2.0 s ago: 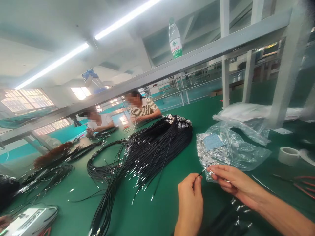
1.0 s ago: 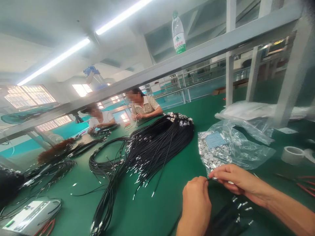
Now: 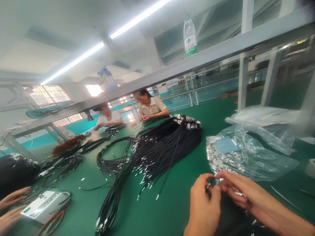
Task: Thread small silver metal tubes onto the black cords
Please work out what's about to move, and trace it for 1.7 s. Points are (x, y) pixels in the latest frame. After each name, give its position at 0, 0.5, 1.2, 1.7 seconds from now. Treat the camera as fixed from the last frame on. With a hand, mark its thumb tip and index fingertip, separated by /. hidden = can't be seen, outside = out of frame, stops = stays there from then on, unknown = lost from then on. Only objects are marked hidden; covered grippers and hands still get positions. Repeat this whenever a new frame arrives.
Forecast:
black cord: (213, 184) (222, 193) (213, 186) (209, 177)
handful of small silver metal tubes: (237, 193) (235, 196) (232, 201) (238, 196)
left hand: (216, 187)/(216, 180) (234, 207)/(236, 205) (220, 189)/(224, 197) (211, 180)/(214, 180)
right hand: (220, 172)/(221, 183) (214, 172)/(215, 191) (212, 177)/(219, 197) (217, 175)/(222, 191)

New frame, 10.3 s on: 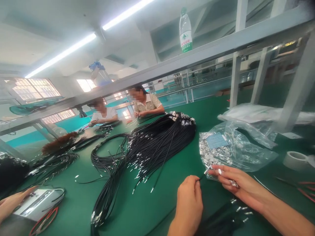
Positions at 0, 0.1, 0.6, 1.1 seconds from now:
black cord: (201, 178) (203, 178) (205, 181) (206, 183)
left hand: (197, 181)/(204, 182) (199, 183)/(205, 185) (201, 185)/(207, 189) (201, 186)/(209, 188)
right hand: (217, 175)/(212, 169) (217, 171)/(212, 167) (216, 167)/(213, 173) (210, 173)/(210, 180)

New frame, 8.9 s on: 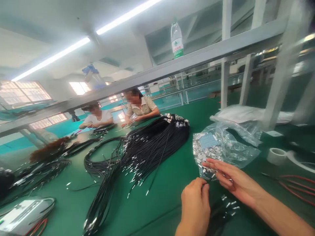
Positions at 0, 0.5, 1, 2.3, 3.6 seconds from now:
handful of small silver metal tubes: (226, 177) (221, 182) (220, 190) (220, 184) (227, 182)
left hand: (205, 185)/(211, 190) (203, 185)/(209, 192) (204, 187)/(210, 191) (210, 194)/(212, 188) (203, 183)/(209, 191)
right hand: (212, 163)/(207, 161) (206, 168)/(202, 165) (203, 173)/(198, 171) (211, 175)/(208, 173) (209, 166)/(210, 172)

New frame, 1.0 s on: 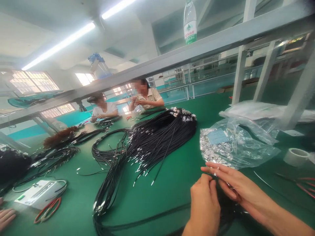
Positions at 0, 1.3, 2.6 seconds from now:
handful of small silver metal tubes: (229, 186) (228, 180) (238, 179)
left hand: (211, 181)/(217, 186) (216, 189)/(219, 183) (211, 178)/(216, 186)
right hand: (211, 168)/(205, 166) (218, 171)/(216, 168) (219, 161)/(218, 167)

